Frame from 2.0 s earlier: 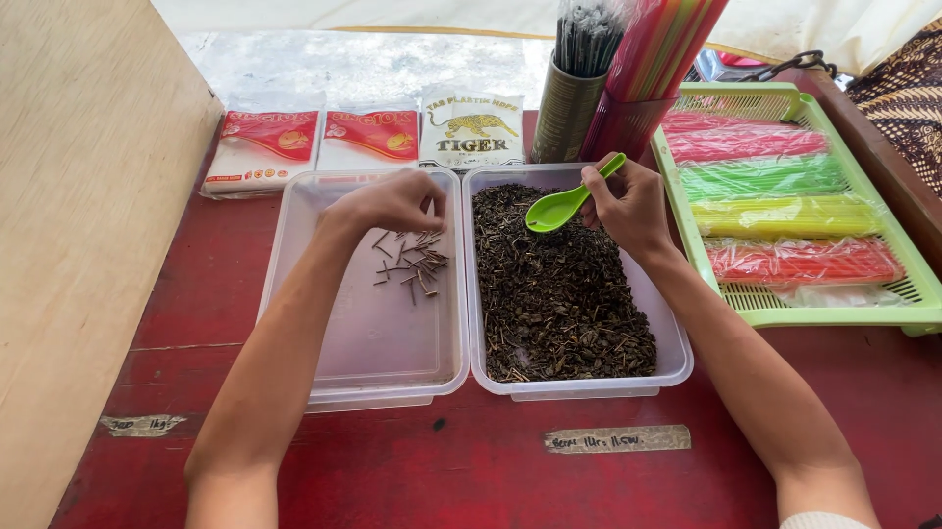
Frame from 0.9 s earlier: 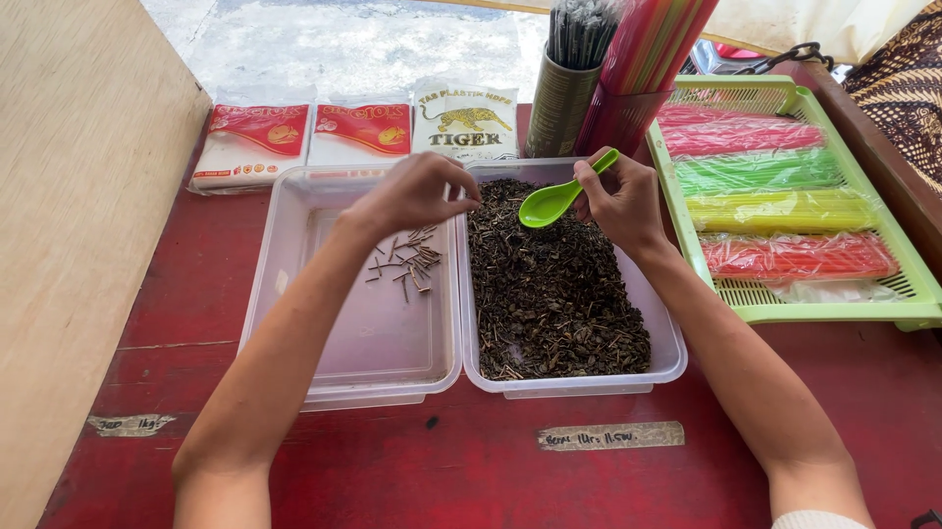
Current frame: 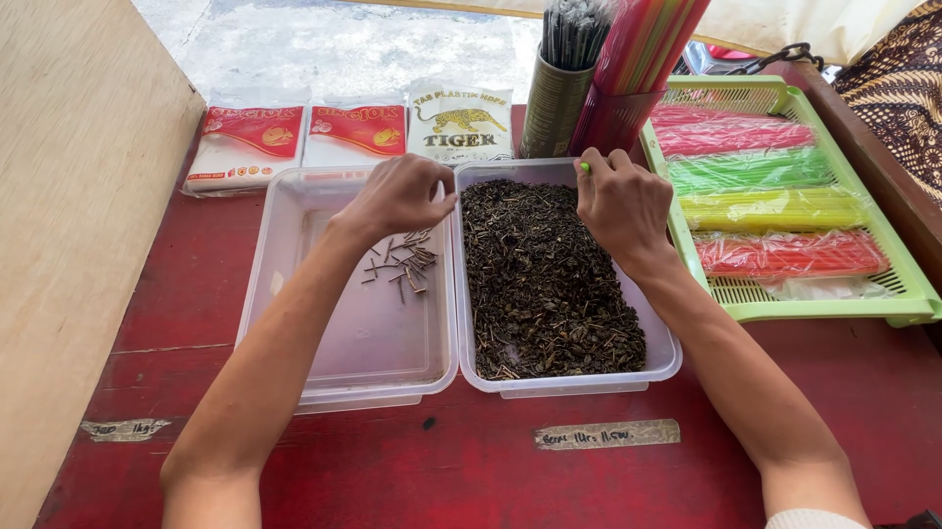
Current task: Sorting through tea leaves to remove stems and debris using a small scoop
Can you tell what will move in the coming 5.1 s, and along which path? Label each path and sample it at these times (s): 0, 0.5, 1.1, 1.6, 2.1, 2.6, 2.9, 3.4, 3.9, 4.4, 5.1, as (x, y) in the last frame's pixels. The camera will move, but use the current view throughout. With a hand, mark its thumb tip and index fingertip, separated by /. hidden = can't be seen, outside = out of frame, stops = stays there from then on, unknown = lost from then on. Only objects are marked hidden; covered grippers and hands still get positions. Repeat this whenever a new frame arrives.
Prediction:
green plastic scoop: (584, 168) (575, 180) (554, 188) (576, 174) (570, 244) (601, 281) (602, 333) (545, 317) (555, 211) (587, 235) (542, 282)
left hand: (453, 200)/(449, 205) (473, 233)/(476, 233) (477, 223)/(473, 224) (494, 237)/(478, 242) (524, 225)/(488, 236) (509, 199)/(476, 235) (511, 203)/(477, 238) (509, 210)/(488, 231) (504, 201)/(489, 223) stops
right hand: (579, 161)/(592, 174) (570, 179)/(571, 188) (562, 190)/(561, 193) (578, 182)/(588, 182) (557, 199)/(569, 231) (561, 243)/(595, 266) (585, 337)/(606, 330) (546, 317)/(548, 321) (554, 191)/(556, 210) (585, 213)/(586, 232) (552, 274)/(543, 284)

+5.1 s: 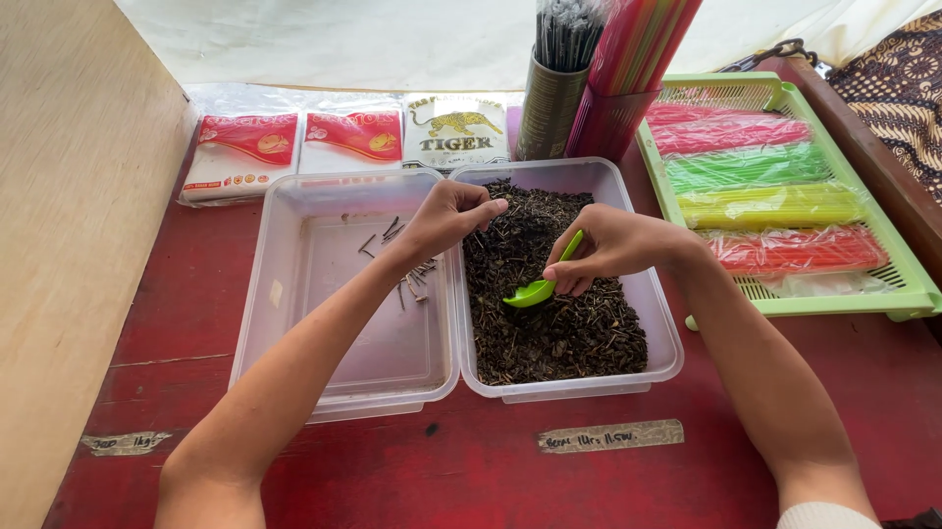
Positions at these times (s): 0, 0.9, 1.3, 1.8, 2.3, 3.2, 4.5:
green plastic scoop: (542, 284) (547, 228) (550, 203) (541, 202) (530, 197) stops
left hand: (504, 205)/(490, 227) (489, 206)/(498, 168) (500, 217)/(506, 193) (506, 215)/(513, 199) (501, 211)/(511, 192) (500, 212)/(516, 191) (511, 222)/(527, 214)
right hand: (551, 275)/(543, 285) (560, 230)/(550, 224) (564, 208)/(555, 197) (552, 207)/(543, 198) (538, 204)/(533, 201) stops

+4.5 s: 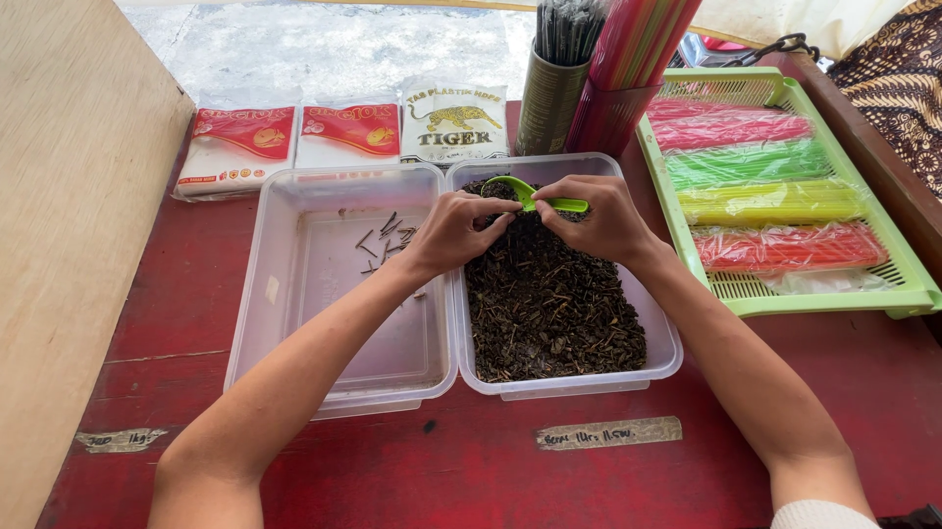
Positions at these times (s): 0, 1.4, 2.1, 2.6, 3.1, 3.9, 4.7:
green plastic scoop: (528, 197) (557, 176) stops
thin brown tea stem: hidden (504, 199) (503, 202) (497, 198) (500, 200) (498, 196) (427, 170)
left hand: (510, 218)/(526, 210) (504, 203)/(513, 195) (506, 200)/(504, 198) (500, 199)/(500, 195) (501, 200)/(497, 199) (502, 196)/(498, 199) (427, 185)/(426, 182)
right hand: (538, 204)/(533, 201) (576, 173)/(563, 174) (583, 168)/(571, 173) (579, 174)/(568, 180) stops

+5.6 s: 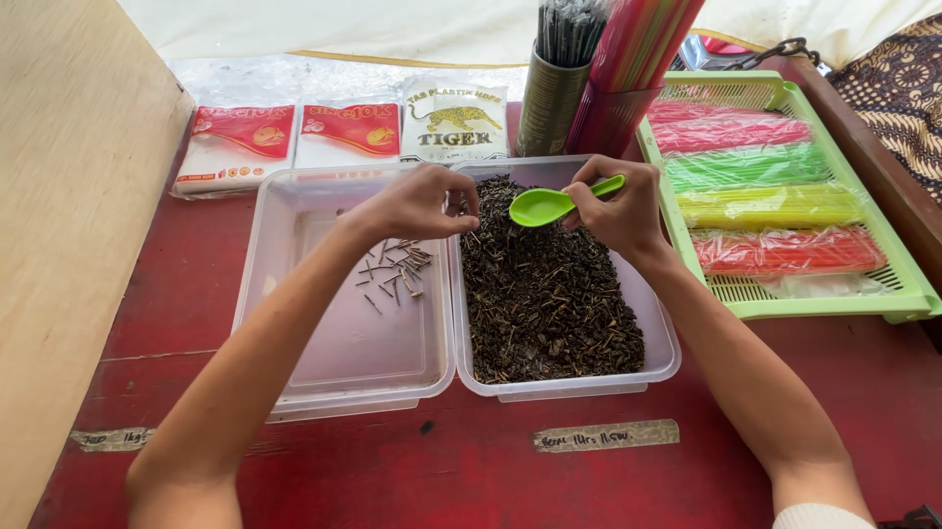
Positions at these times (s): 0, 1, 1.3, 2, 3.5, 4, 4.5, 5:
green plastic scoop: (556, 203) (536, 230) (543, 223) (536, 249) (544, 194) (540, 194) (545, 187) (538, 177)
thin brown tea stem: hidden hidden hidden hidden (510, 209) (505, 202) (493, 199) (489, 198)
left hand: (477, 227)/(476, 221) (495, 226)/(502, 215) (488, 222)/(496, 215) (487, 225)/(490, 222) (507, 213)/(509, 202) (497, 209)/(504, 201) (494, 202)/(499, 196) (495, 200)/(498, 191)
right hand: (577, 187)/(570, 200) (550, 206)/(552, 224) (558, 201)/(559, 217) (540, 227)/(550, 242) (560, 187)/(558, 191) (557, 189)/(557, 191) (560, 189)/(562, 197) (552, 185)/(545, 190)

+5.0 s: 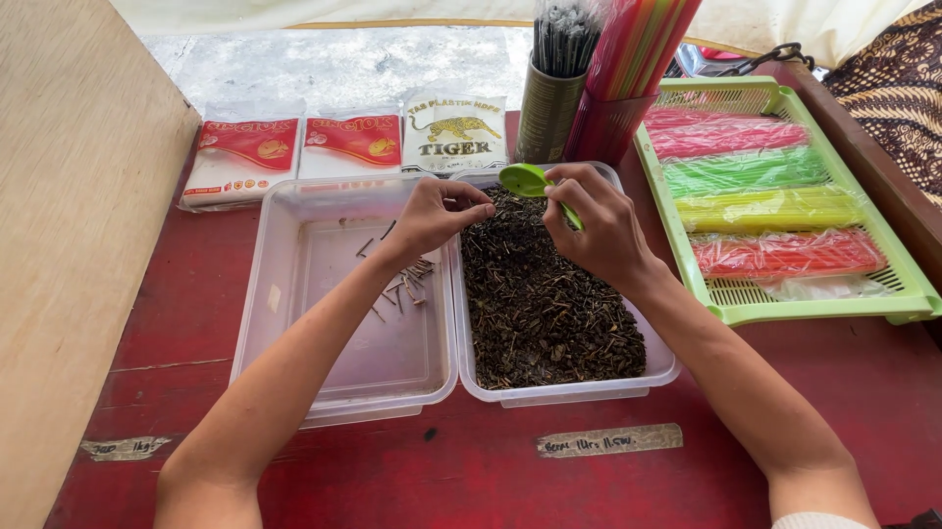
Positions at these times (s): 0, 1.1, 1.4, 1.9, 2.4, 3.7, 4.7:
green plastic scoop: (537, 187) (540, 198) (539, 196) (534, 221) (535, 221) (573, 259) (616, 310)
thin brown tea stem: (490, 207) (467, 184) (379, 266) hidden hidden hidden hidden
left hand: (496, 209)/(499, 200) (463, 202)/(464, 192) (371, 268)/(373, 269) (451, 208)/(458, 203) (474, 221)/(480, 208) (507, 217)/(508, 215) (505, 219)/(506, 215)
right hand: (551, 194)/(545, 199) (558, 194)/(556, 199) (557, 197)/(560, 201) (551, 213)/(558, 218) (550, 213)/(558, 221) (567, 238)/(578, 254) (595, 307)/(615, 309)

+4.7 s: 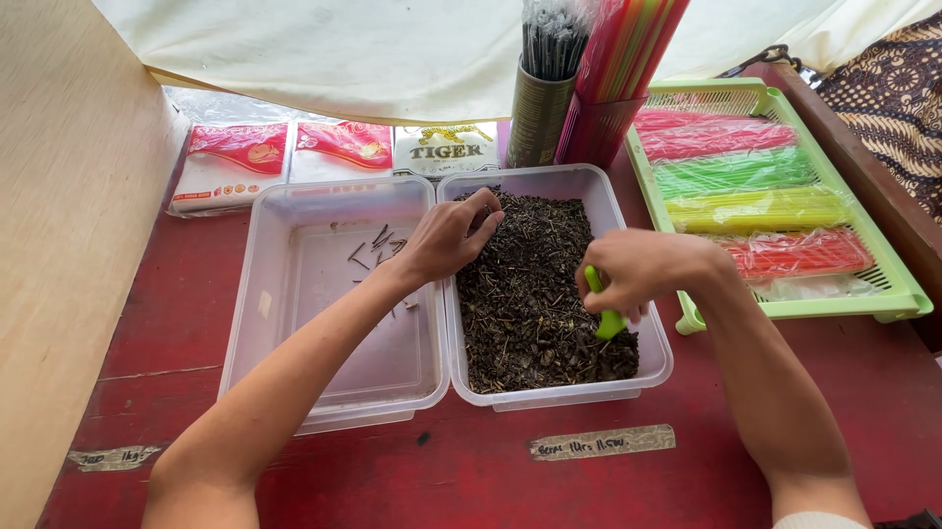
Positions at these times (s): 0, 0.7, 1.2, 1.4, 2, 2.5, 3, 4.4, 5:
green plastic scoop: (606, 312) (601, 342) (547, 252) (541, 250) (504, 344) (534, 233) (574, 187) (556, 211) (571, 211)
left hand: (496, 221)/(497, 218) (495, 223)/(495, 218) (493, 210)/(500, 211) (481, 193)/(488, 197) (485, 198)/(491, 202) (484, 197)/(489, 202) (486, 200)/(491, 203) (484, 198)/(489, 205) (488, 211)/(495, 212)
right hand: (586, 309)/(606, 311) (579, 335)/(607, 334) (553, 233)/(552, 249) (554, 245)/(550, 254) (520, 335)/(520, 345) (555, 226)/(557, 239) (583, 204)/(583, 188) (569, 182)/(561, 168) (588, 180)/(577, 173)

